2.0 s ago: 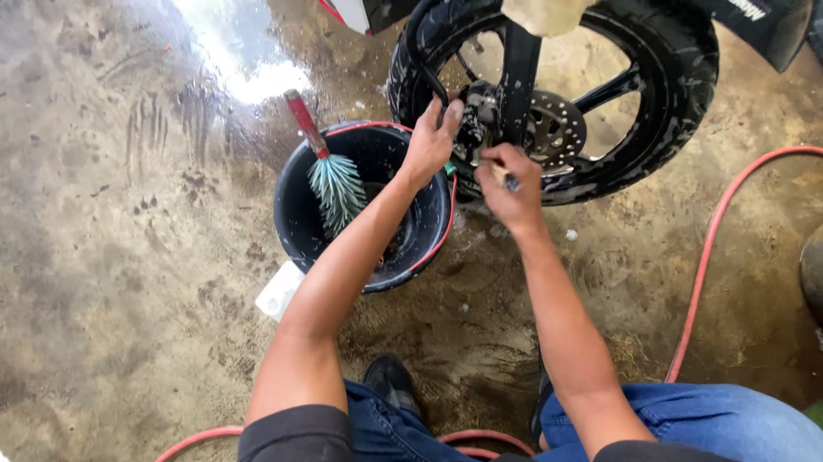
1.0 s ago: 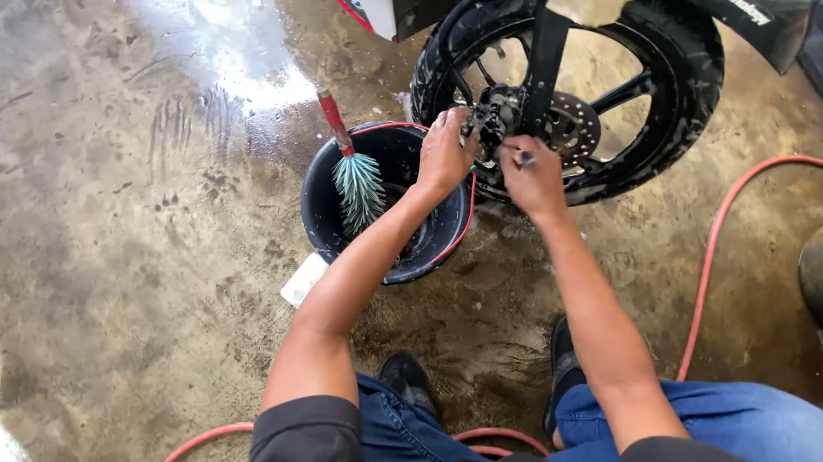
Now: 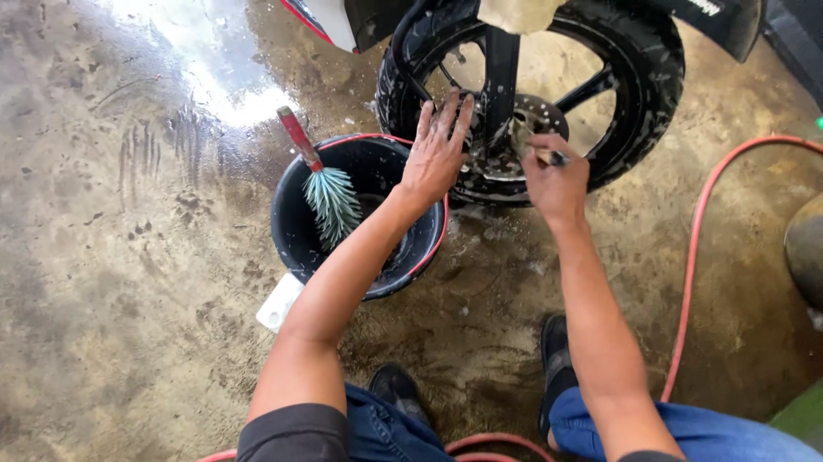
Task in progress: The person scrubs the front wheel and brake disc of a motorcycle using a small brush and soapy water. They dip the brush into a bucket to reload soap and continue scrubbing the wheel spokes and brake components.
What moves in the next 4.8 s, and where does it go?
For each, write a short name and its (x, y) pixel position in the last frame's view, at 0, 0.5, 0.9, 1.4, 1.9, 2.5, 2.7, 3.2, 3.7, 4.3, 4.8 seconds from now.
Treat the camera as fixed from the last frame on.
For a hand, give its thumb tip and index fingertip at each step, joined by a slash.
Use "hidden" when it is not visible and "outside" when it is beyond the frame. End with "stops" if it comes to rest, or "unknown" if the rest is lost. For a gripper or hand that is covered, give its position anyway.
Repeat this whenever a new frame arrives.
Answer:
small wooden-handled paintbrush: (538, 149) (492, 150) (488, 145) (452, 158) (401, 139) (413, 129) (407, 121) (404, 127) (416, 145) (424, 128) (410, 134)
left hand: (461, 153)/(466, 100) (459, 142)/(459, 109) (450, 152)/(451, 127) (451, 161)/(457, 147) (432, 131)/(429, 134) (431, 124)/(427, 122) (430, 116)/(427, 118) (428, 118)/(427, 118) (439, 139)/(433, 139) (439, 120)/(439, 118) (430, 132)/(425, 131)
right hand: (527, 144)/(530, 136) (480, 146)/(478, 133) (478, 141)/(477, 136) (447, 168)/(454, 152) (498, 127)/(511, 100) (481, 131)/(499, 97) (474, 139)/(500, 101) (474, 147)/(501, 105) (471, 155)/(500, 110) stops

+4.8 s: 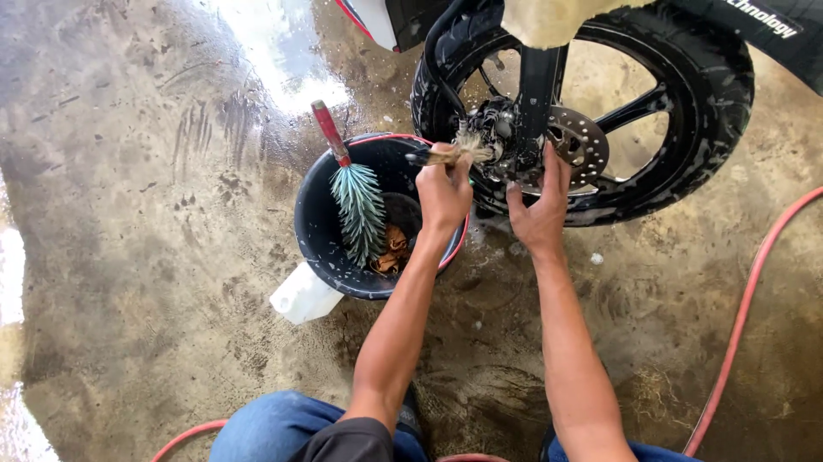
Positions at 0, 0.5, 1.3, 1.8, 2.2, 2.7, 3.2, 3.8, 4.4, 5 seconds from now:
small wooden-handled paintbrush: (449, 154) (455, 138) (464, 138) (511, 179) (514, 173) (517, 166) (525, 170) (525, 179) (514, 193) (512, 187)
left hand: (470, 154)/(465, 152) (476, 139)/(473, 142) (476, 137)/(475, 138) (493, 179)/(504, 169) (463, 154)/(454, 126) (476, 162)/(460, 127) (479, 169)/(463, 129) (480, 177)/(459, 124) (473, 168)/(457, 152) (477, 162)/(490, 162)
right hand: (512, 185)/(547, 144) (514, 186)/(549, 144) (516, 184)/(554, 144) (500, 185)/(510, 161) (505, 170)/(508, 167) (504, 151)/(500, 155) (511, 156)/(507, 158) (506, 171)/(505, 168) (505, 174)/(505, 173) (500, 175)/(500, 175)

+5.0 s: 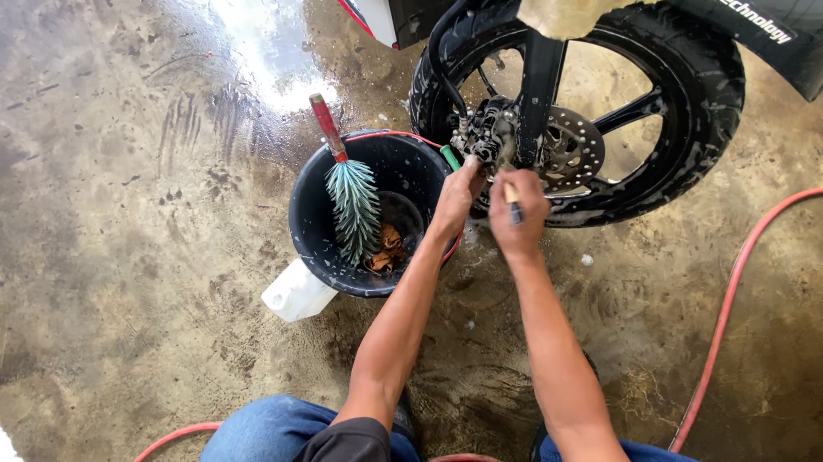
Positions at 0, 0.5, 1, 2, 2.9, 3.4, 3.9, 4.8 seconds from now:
small wooden-handled paintbrush: (509, 187) (530, 178) (520, 185) (482, 175) (485, 160) (475, 155) (500, 169) (522, 173)
black bucket with red handle: (374, 213) (374, 213) (317, 212) stops
left hand: (473, 163)/(485, 164) (489, 176)/(489, 161) (443, 163)/(434, 131) (451, 143)/(452, 118) (446, 119)/(462, 112) (447, 122)/(452, 108) (465, 135)/(455, 124) (473, 146)/(451, 125)
right hand: (498, 176)/(498, 175) (508, 165)/(507, 168) (497, 168)/(497, 169) (467, 167)/(468, 164) (473, 141)/(473, 148) (463, 144)/(462, 149) (486, 160)/(486, 166) (499, 166)/(501, 168)

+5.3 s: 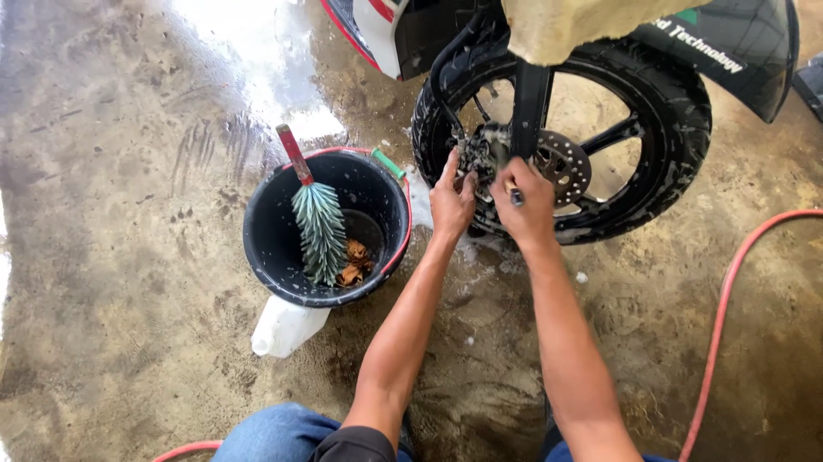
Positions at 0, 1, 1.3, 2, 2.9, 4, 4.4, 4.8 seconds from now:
small wooden-handled paintbrush: (508, 181) (503, 185) (510, 189) (501, 184) (512, 176) (522, 191) (543, 195) (561, 187)
left hand: (474, 175)/(457, 146) (478, 167)/(453, 149) (477, 170)/(454, 147) (475, 168)/(449, 140) (476, 168)/(474, 133) stops
right hand: (495, 179)/(496, 182) (493, 181)/(490, 183) (495, 180)/(495, 184) (495, 178)/(493, 180) (498, 161)/(495, 164) (497, 180)/(497, 184) (531, 178)/(532, 179) (546, 169)/(550, 170)

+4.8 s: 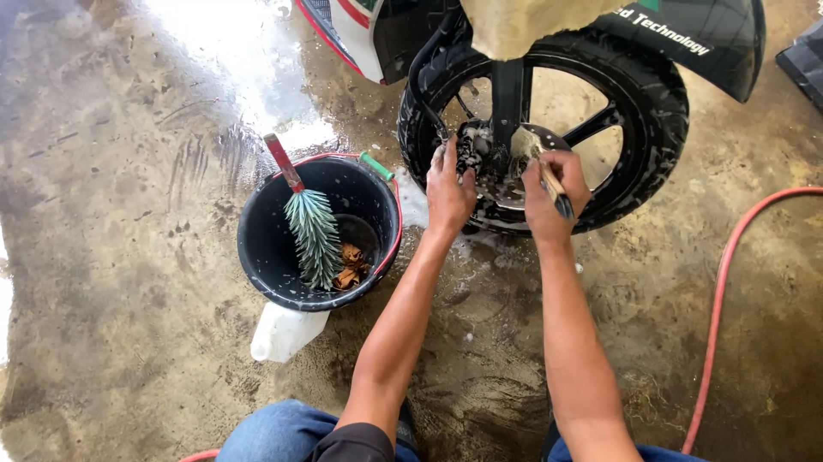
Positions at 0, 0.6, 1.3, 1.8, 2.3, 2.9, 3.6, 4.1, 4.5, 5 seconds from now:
small wooden-handled paintbrush: (548, 178) (543, 183) (551, 179) (562, 187) (554, 175) (541, 196) (537, 201) (536, 194) (523, 217) (555, 206)
left hand: (471, 170)/(455, 132) (504, 181)/(485, 128) (498, 182)/(488, 129) (498, 180)/(485, 128) (496, 180)/(482, 128) (498, 183)/(485, 131) (497, 177)/(488, 132) (493, 185)/(488, 138) (492, 192)/(491, 148) (483, 191)/(486, 154)
right hand: (533, 162)/(536, 163) (529, 173)/(530, 171) (538, 168)/(538, 165) (549, 173)/(546, 171) (544, 163)/(545, 155) (530, 188)/(528, 188) (531, 183)/(532, 196) (525, 183)/(521, 178) (514, 211)/(509, 209) (536, 201)/(535, 198)

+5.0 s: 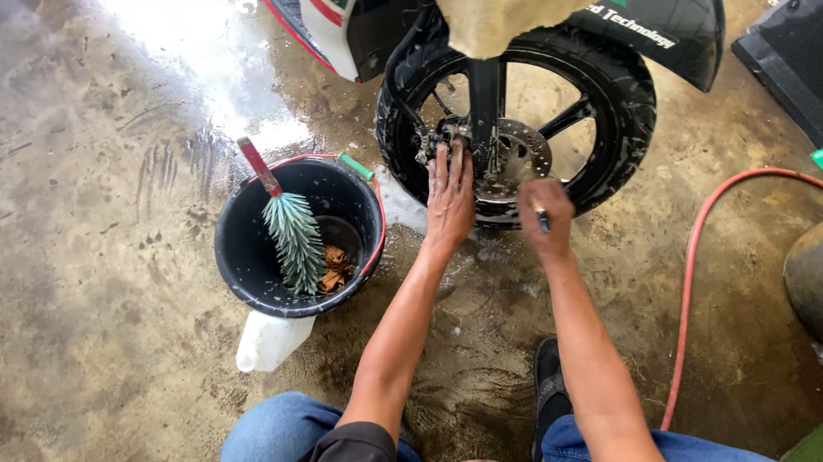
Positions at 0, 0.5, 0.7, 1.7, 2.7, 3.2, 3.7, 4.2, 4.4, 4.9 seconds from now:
small wooden-handled paintbrush: (535, 200) (530, 182) (520, 184) (526, 172) (526, 176) (520, 172) (484, 161) (471, 165) (478, 160) (473, 177)
left hand: (465, 190)/(467, 153) (465, 192)/(465, 156) (467, 190)/(465, 155) (463, 190)/(463, 153) (460, 187)/(461, 152) (443, 187)/(432, 149) stops
right hand: (517, 196)/(516, 194) (518, 168)/(515, 172) (506, 177)/(505, 178) (515, 156)/(510, 160) (512, 160)/(509, 161) (502, 165)/(504, 160) (465, 160)/(464, 150) (459, 160)/(457, 156) (462, 161)/(461, 152) (460, 174)/(460, 171)

